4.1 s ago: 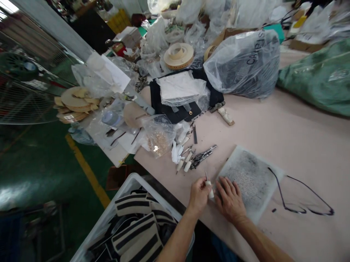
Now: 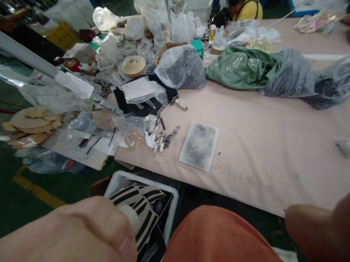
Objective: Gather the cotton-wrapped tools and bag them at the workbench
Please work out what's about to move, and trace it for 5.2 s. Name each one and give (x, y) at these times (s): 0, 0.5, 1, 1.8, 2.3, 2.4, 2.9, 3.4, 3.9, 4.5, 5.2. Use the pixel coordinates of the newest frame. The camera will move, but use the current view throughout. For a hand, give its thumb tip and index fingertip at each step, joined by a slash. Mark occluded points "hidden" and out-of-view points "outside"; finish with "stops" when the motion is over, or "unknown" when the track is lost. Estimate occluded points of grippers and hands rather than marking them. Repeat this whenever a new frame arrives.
white cotton-wrapped awl: hidden hidden hidden (189, 163) (181, 157) (178, 157) (181, 168) (189, 160) (187, 155) (193, 154) (196, 152)
white cotton-wrapped awl: (156, 147) (156, 147) (156, 147) (155, 150) (159, 156) (167, 161) (183, 161) (193, 155) (192, 153) (198, 153) (203, 152)
white cotton-wrapped awl: (162, 147) (162, 147) (162, 147) (162, 147) (162, 147) (162, 147) (162, 147) (167, 150) (175, 155) (188, 156) (191, 154)

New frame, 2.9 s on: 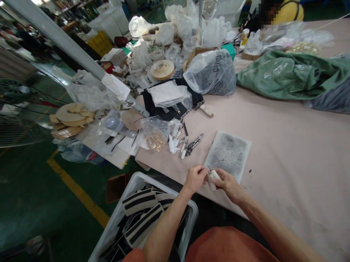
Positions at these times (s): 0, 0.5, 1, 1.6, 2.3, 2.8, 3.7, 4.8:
white cotton-wrapped awl: (212, 183) (222, 175) (223, 170) (233, 171) (240, 171) (234, 176) (239, 176) (232, 183)
white cotton-wrapped awl: (215, 175) (227, 170) (229, 169) (239, 171) (248, 173) (240, 175) (245, 178) (237, 181)
white cotton-wrapped awl: (183, 154) (192, 160) (207, 168) (223, 172) (230, 171) (224, 166) (229, 169) (226, 182)
left hand: (204, 168)/(206, 172) (185, 158)/(186, 151) (210, 174)/(204, 161) (228, 177)/(226, 167) (238, 172)/(238, 167) (235, 170)/(231, 167) (238, 174)/(234, 168) (226, 186)/(226, 189)
right hand: (211, 178)/(210, 172) (224, 174)/(223, 167) (223, 176)/(224, 166) (234, 177)/(234, 168) (244, 178)/(245, 170) (240, 166)/(232, 164) (249, 172)/(241, 166) (230, 184)/(228, 178)

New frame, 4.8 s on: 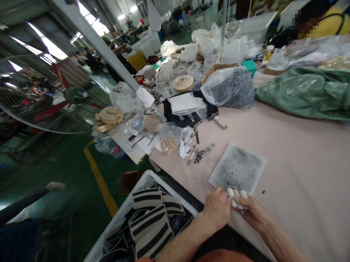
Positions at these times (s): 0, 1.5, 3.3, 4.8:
white cotton-wrapped awl: (237, 196) (227, 158) (249, 162) hidden
white cotton-wrapped awl: (243, 195) (231, 163) (255, 165) hidden
small clear bag of wrapped tools: hidden (179, 136) (207, 143) (282, 190)
left hand: (229, 197)/(231, 201) (177, 133)/(174, 131) (201, 140)/(205, 135) (287, 204)/(278, 184)
right hand: (235, 196)/(234, 190) (225, 160)/(232, 154) (248, 162)/(253, 158) (295, 204)/(285, 190)

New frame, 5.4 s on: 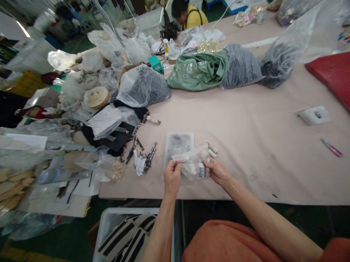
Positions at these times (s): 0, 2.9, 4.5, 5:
small clear bag of wrapped tools: (194, 162) (198, 172) (168, 151) (156, 151)
crumpled white cloth: (139, 164) (139, 164) (129, 175) (124, 178)
left hand: (182, 163)/(183, 162) (182, 176)/(182, 174) (134, 179)/(134, 175) (126, 161)/(127, 157)
right hand: (204, 162)/(201, 160) (197, 165)/(200, 167) (169, 144)/(170, 146) (169, 152)/(170, 145)

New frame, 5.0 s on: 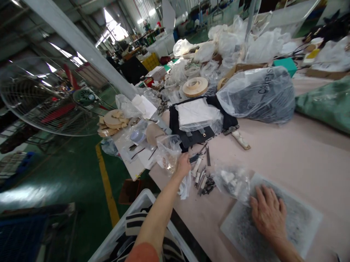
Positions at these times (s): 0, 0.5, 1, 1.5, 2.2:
black fabric bag with grey straps: (198, 134) (198, 134) (196, 131) (198, 126) (200, 132)
left hand: (188, 161)/(191, 157) (196, 157)/(198, 155) (200, 146)/(200, 140) (195, 134)/(200, 131) (195, 160)/(197, 153)

